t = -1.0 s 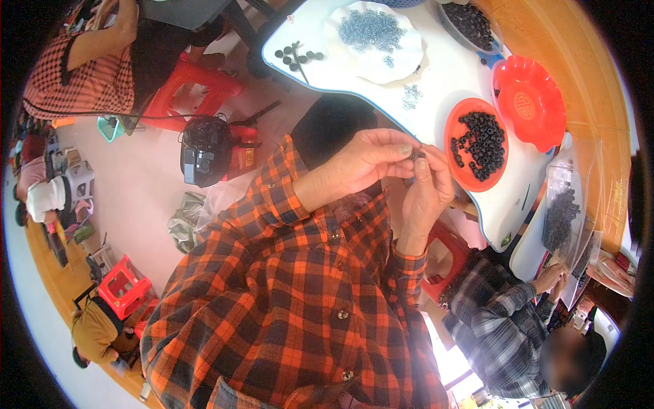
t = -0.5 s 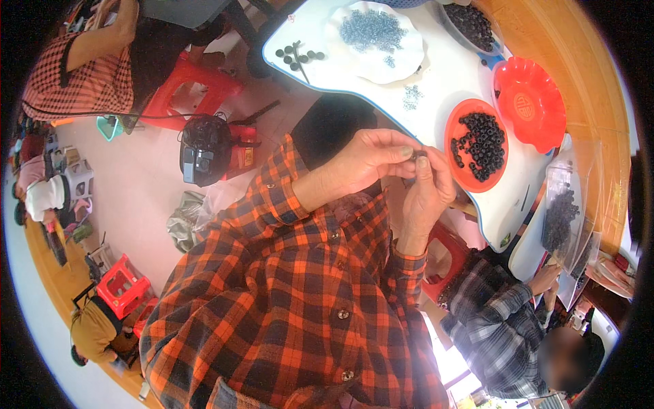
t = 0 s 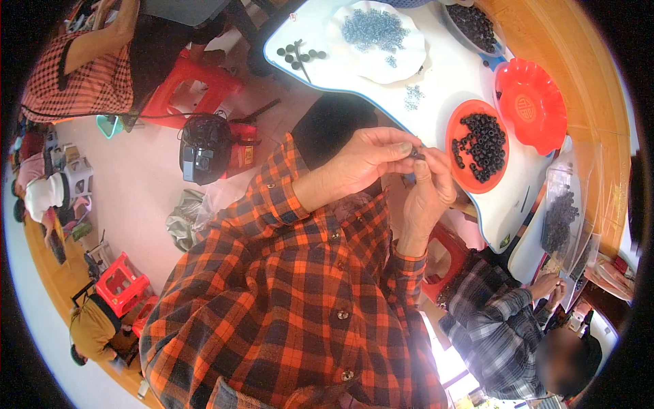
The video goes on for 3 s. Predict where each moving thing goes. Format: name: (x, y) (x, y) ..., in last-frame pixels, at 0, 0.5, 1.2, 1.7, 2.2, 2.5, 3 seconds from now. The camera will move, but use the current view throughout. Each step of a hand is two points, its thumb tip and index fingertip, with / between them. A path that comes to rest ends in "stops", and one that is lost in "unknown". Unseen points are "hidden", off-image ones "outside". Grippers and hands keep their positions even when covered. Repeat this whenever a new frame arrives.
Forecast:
left hand: (406, 144)/(418, 140) (407, 147)/(417, 140) (403, 147)/(411, 144) (403, 150)/(408, 145) (402, 149)/(408, 144) (398, 145)/(406, 140) (393, 140)/(403, 139)
right hand: (416, 162)/(422, 155) (414, 161)/(421, 154) (409, 161)/(416, 155) (406, 163)/(413, 159) (400, 163)/(409, 154) (403, 166)/(412, 155) (409, 164)/(415, 157)

